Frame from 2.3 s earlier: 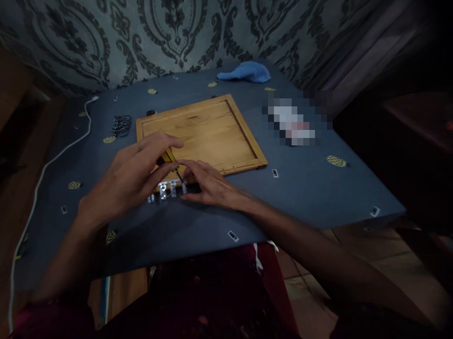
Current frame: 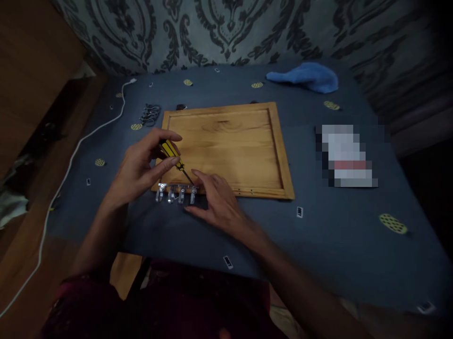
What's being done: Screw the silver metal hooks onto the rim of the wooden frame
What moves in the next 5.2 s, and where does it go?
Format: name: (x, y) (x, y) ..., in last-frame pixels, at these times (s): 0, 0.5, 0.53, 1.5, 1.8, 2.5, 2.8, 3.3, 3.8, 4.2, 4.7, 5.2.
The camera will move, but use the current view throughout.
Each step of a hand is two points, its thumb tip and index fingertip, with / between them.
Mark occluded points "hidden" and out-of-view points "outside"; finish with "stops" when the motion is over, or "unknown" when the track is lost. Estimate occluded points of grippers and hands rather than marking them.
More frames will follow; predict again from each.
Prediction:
yellow and black screwdriver: (176, 161) (177, 160) (177, 159) (184, 164) (181, 161) (169, 161) (168, 163) (168, 164) (167, 167) (167, 169) (170, 174) (169, 170)
left hand: (182, 159)/(182, 140) (182, 156)/(180, 136) (183, 157)/(180, 136) (193, 167)/(188, 136) (190, 164)/(183, 135) (181, 165)/(170, 136) (180, 166)/(170, 136) (177, 167)/(169, 141) (176, 171)/(169, 143) (177, 174)/(169, 146) (178, 180)/(178, 154) (176, 176)/(173, 144)
right hand: (185, 206)/(187, 171) (186, 205)/(187, 172) (185, 205)/(187, 172) (184, 206)/(187, 175) (185, 204)/(189, 172) (189, 202)/(187, 173) (187, 204)/(186, 175) (183, 203)/(180, 172) (187, 203)/(179, 175) stops

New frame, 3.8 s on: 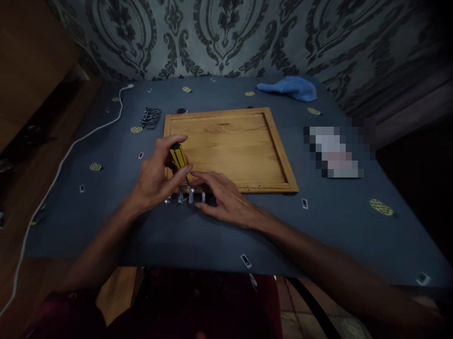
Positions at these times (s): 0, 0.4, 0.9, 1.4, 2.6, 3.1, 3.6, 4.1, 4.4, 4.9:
yellow and black screwdriver: (181, 163) (182, 165) (188, 169) (186, 165) (189, 169) (187, 168) (188, 169) (188, 170) (189, 170) (155, 150)
left hand: (190, 168)/(185, 138) (191, 171)/(185, 140) (194, 176)/(199, 146) (191, 172)/(195, 136) (199, 178)/(205, 149) (193, 174)/(203, 148) (194, 177)/(205, 148) (194, 173)/(205, 148) (194, 175)/(205, 149) (171, 152)/(134, 94)

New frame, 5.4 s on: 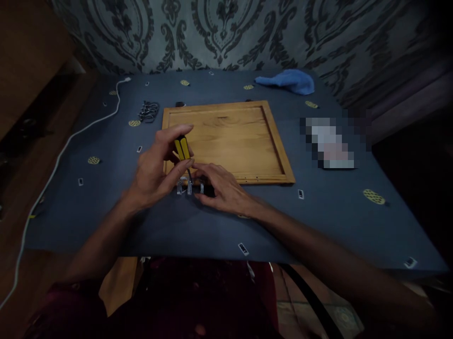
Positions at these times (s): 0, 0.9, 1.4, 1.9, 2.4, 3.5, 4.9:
left hand: (191, 162)/(191, 127) (193, 163)/(195, 130) (192, 164)/(202, 137) (191, 163)/(200, 136) (191, 162)/(197, 135) (188, 160)/(194, 133) (193, 162)/(200, 138)

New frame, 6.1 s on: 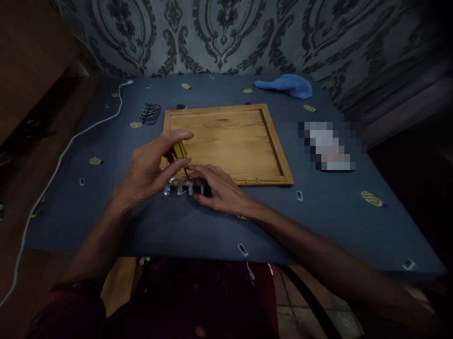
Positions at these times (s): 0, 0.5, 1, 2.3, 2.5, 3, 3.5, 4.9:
yellow and black screwdriver: (182, 157) (184, 158) (185, 161) (182, 158) (175, 155) (165, 156) (166, 161) (169, 164)
left hand: (189, 161)/(193, 137) (190, 162)/(195, 137) (192, 163)/(197, 143) (189, 161)/(192, 139) (183, 157)/(182, 133) (173, 155)/(173, 135) (170, 157)/(171, 140) (178, 162)/(180, 142)
right hand: (197, 195)/(184, 168) (196, 195)/(184, 167) (196, 195)/(184, 167) (196, 196)/(184, 167) (196, 196)/(184, 167) (192, 191)/(182, 166) (187, 183)/(178, 167) (189, 185)/(179, 171)

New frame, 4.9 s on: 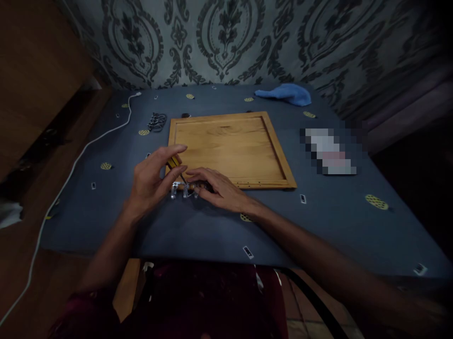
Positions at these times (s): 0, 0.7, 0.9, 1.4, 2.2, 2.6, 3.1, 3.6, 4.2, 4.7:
yellow and black screwdriver: (178, 169) (160, 162) (163, 163) (164, 164) (160, 162) (175, 168) (176, 169) (178, 167) (178, 168) (169, 163)
left hand: (186, 167)/(187, 148) (168, 158)/(165, 138) (169, 161)/(168, 140) (171, 161)/(172, 142) (170, 159)/(168, 138) (181, 166)/(182, 148) (182, 167)/(186, 149) (181, 168)/(186, 148) (181, 169)/(190, 147) (175, 164)/(173, 140)

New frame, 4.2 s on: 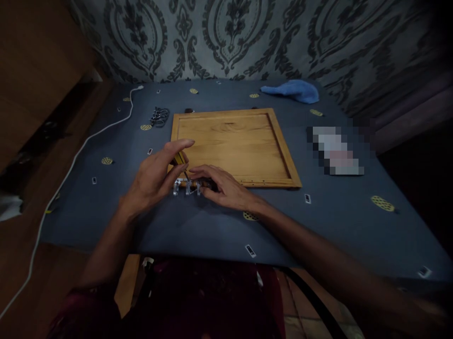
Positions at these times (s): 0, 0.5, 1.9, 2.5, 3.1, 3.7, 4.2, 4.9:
yellow and black screwdriver: (182, 164) (172, 158) (183, 164) (184, 165) (186, 166) (187, 165) stops
left hand: (185, 165)/(194, 143) (178, 159)/(177, 134) (187, 165)/(190, 142) (187, 166)/(192, 144) (189, 169)/(192, 145) (190, 168)/(193, 145) (191, 169)/(196, 144) (195, 164)/(196, 142)
right hand: (200, 188)/(188, 173) (202, 189)/(189, 173) (211, 181)/(198, 166) (209, 182)/(197, 168) (212, 180)/(199, 166) (212, 180)/(198, 168) stops

